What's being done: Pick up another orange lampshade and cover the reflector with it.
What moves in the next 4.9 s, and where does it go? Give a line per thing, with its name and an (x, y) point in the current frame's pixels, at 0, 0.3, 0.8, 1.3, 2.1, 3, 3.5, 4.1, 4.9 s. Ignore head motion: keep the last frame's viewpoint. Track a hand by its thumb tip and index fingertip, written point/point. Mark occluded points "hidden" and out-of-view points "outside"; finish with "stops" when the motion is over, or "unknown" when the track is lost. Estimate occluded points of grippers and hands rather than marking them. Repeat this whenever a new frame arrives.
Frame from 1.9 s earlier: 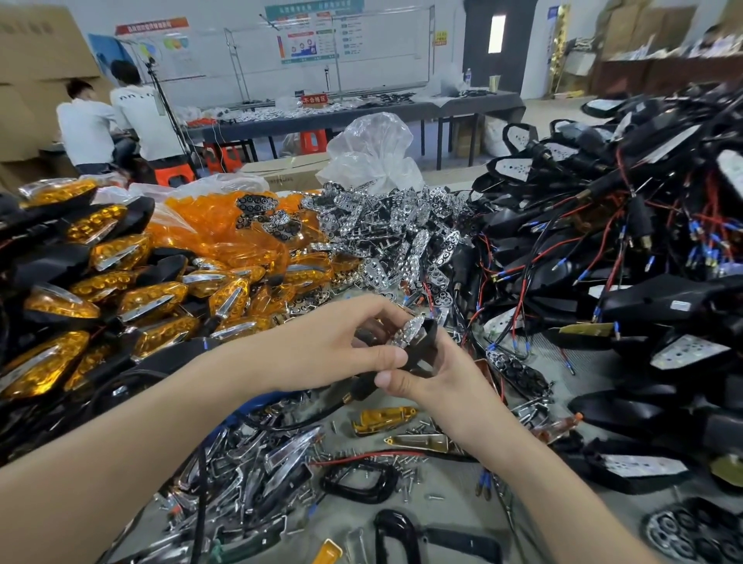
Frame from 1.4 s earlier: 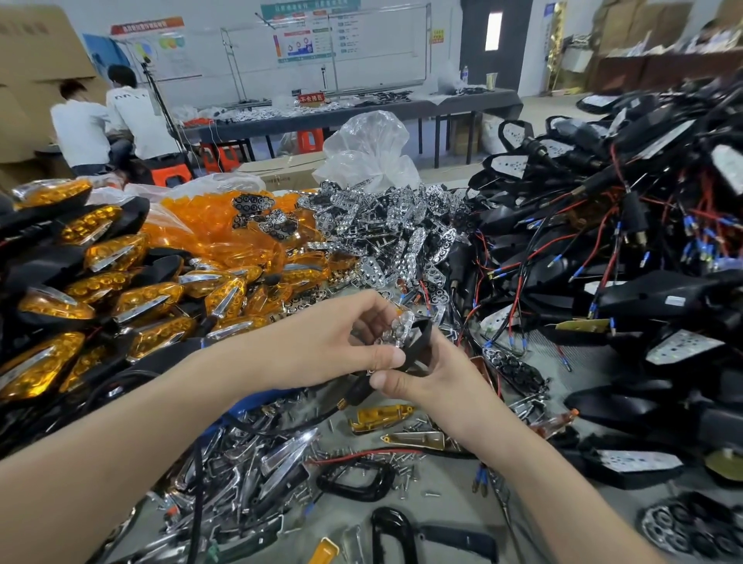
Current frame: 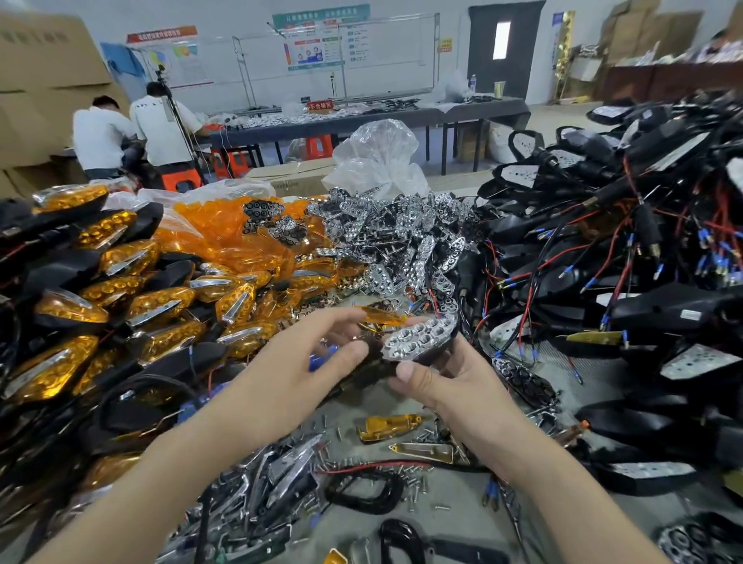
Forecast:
black turn signal housing with chrome reflector and cable: (416, 344) (421, 340) (416, 345) (414, 346) (419, 346) (435, 336) (435, 336) (450, 331) (444, 335)
left hand: (361, 347)/(371, 310) (331, 403)/(345, 382) (328, 388)/(334, 382) (327, 389)/(330, 382) (334, 385)/(335, 384) (310, 389)/(321, 373) (296, 383)/(308, 374) (318, 386)/(330, 374) (316, 397)/(326, 387)
right hand: (394, 369)/(401, 331) (407, 373)/(408, 326) (393, 378)/(398, 319) (400, 384)/(397, 318) (411, 351)/(403, 319) (429, 340)/(421, 311) (429, 340)/(420, 310) (439, 337)/(433, 309) (433, 342)/(422, 310)

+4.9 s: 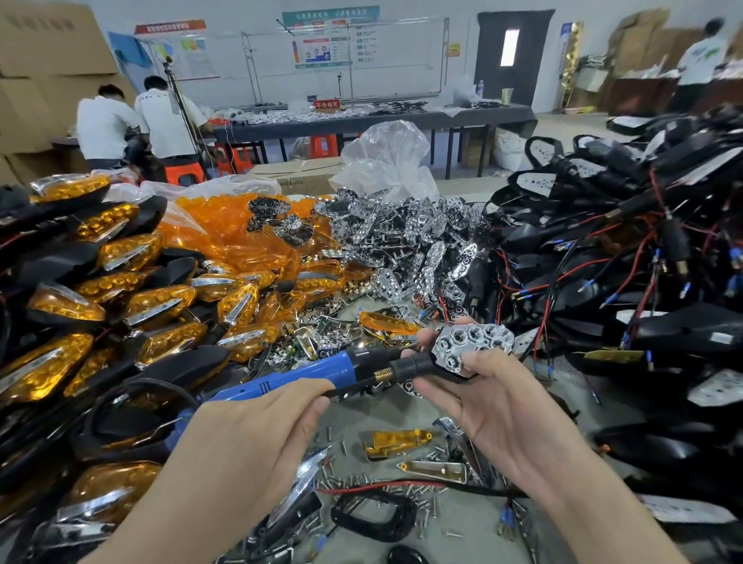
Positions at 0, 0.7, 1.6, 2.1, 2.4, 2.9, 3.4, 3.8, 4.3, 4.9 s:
left hand: (326, 413)/(334, 400) (345, 404)/(353, 394) (341, 409)/(348, 404) (341, 408)/(349, 402) (347, 402)/(353, 396) (351, 402)/(358, 393) (352, 402)/(357, 394) (351, 402)/(354, 397) (348, 402)/(352, 397) (341, 411)/(344, 398)
right hand: (452, 358)/(439, 321) (444, 371)/(438, 324) (468, 321)/(434, 323) (439, 352)/(434, 326) (445, 347)/(433, 325) (443, 344)/(440, 326) (445, 347)/(436, 328) (447, 346)/(435, 328) (438, 350)/(439, 327) (442, 355)/(437, 318)

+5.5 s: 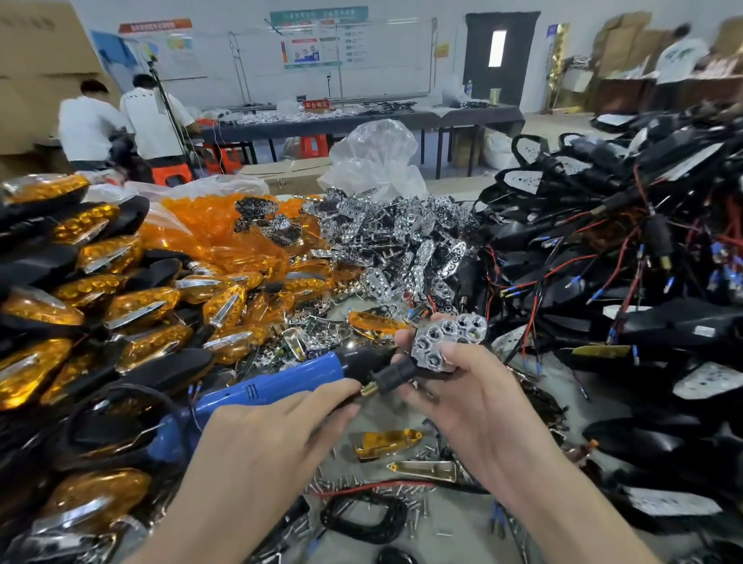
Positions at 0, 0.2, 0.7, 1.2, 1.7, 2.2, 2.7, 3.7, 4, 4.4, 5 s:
black turn signal housing with chrome reflector and cable: (441, 344) (443, 338) (516, 311) (525, 310) (490, 317) (457, 337) (449, 351) (451, 343) (448, 348) (441, 350) (429, 358)
left hand: (355, 413)/(360, 388) (366, 394)/(355, 391) (386, 382)/(372, 378) (360, 389)/(339, 402) (367, 411)/(372, 362) (383, 396)/(379, 399) (371, 407)/(367, 399) (372, 408)/(369, 415) (374, 412)/(366, 419) (375, 422)/(367, 432) (357, 423)/(352, 432)
right hand: (432, 346)/(418, 324) (402, 356)/(378, 340) (477, 325)/(469, 312) (449, 349)/(462, 299) (413, 368)/(427, 313) (416, 352)/(411, 330) (460, 319)/(432, 322) (422, 353)/(420, 326) (427, 334)/(413, 328) (470, 325)/(433, 313) (451, 356)/(437, 324)

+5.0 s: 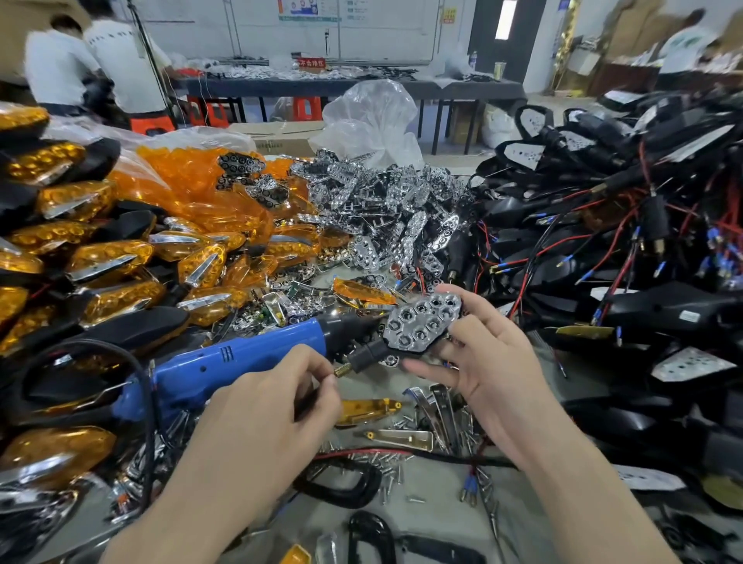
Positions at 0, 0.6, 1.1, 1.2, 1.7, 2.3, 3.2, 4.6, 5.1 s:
black turn signal housing with chrome reflector and cable: (416, 326) (413, 321) (415, 315) (414, 315) (411, 318) (423, 315) (427, 318) stops
left hand: (337, 388)/(331, 396) (334, 382)/(325, 389) (335, 379)/(325, 384) (335, 379)/(326, 385) (329, 375)/(320, 382) (329, 373)/(319, 375) (330, 373)/(328, 372) (332, 363)/(348, 379) (337, 367)/(336, 379)
right hand: (437, 325)/(426, 292) (439, 322)/(429, 296) (441, 296)/(435, 286) (449, 299)/(435, 282) (459, 294)/(424, 280) (435, 312)/(433, 282) (438, 307)/(426, 284) (441, 313)/(430, 291) (437, 306)/(427, 290)

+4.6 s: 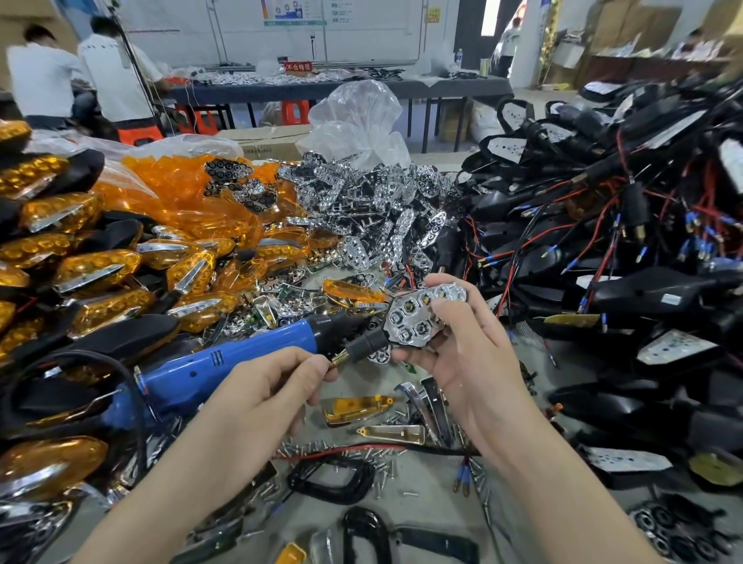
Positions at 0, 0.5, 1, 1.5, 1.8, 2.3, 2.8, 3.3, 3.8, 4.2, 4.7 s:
black turn signal housing with chrome reflector and cable: (418, 316) (417, 317) (422, 317) (421, 317) (415, 321) (408, 327) (415, 332) (404, 333) (403, 336) (406, 329) (427, 315)
left hand: (319, 362)/(337, 377) (324, 365)/(324, 378) (324, 351)/(326, 347) (351, 342)/(353, 329) (393, 315)/(395, 314) (383, 315)/(387, 330) (395, 320)/(391, 342) (394, 317)/(394, 338) (383, 313)/(380, 340) (385, 320)/(389, 330) (331, 336)/(342, 334)
right hand: (428, 307)/(415, 286) (424, 301)/(414, 285) (425, 298)/(421, 299) (426, 298)/(422, 294) (421, 303)/(413, 298) (412, 309)/(406, 305) (418, 301)/(412, 312) (421, 304)/(397, 306) (427, 296)/(392, 308) (429, 296)/(402, 300) (444, 289)/(426, 289)

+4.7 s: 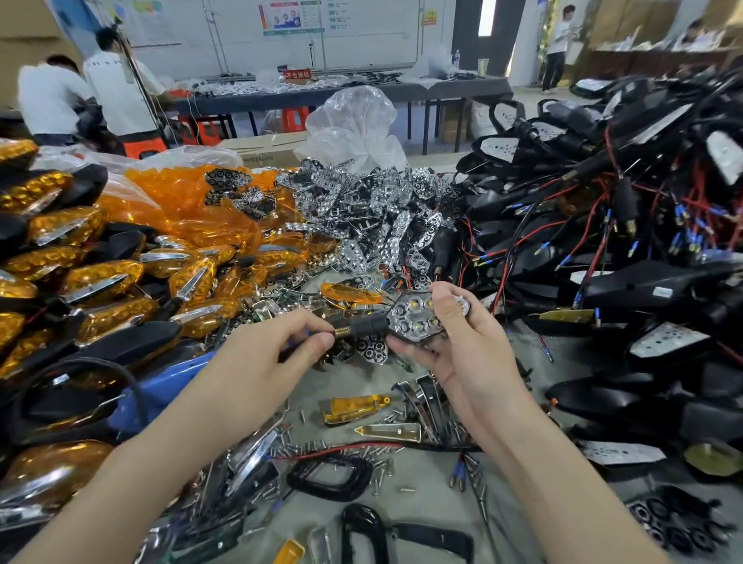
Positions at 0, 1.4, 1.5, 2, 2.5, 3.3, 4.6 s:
black turn signal housing with chrome reflector and cable: (419, 315) (419, 318) (419, 318) (418, 318) (420, 317) (412, 322) (399, 322)
left hand: (326, 338)/(337, 336) (322, 346)/(331, 341) (321, 347)/(331, 340) (324, 332)/(328, 351) (321, 332)/(328, 338) (368, 306)/(378, 297) (401, 326)/(397, 316)
right hand: (435, 289)/(419, 290) (435, 288)/(415, 290) (434, 288)/(414, 292) (433, 289)/(414, 291) (432, 289)/(416, 295) (426, 296)/(412, 297) (428, 294)/(397, 298)

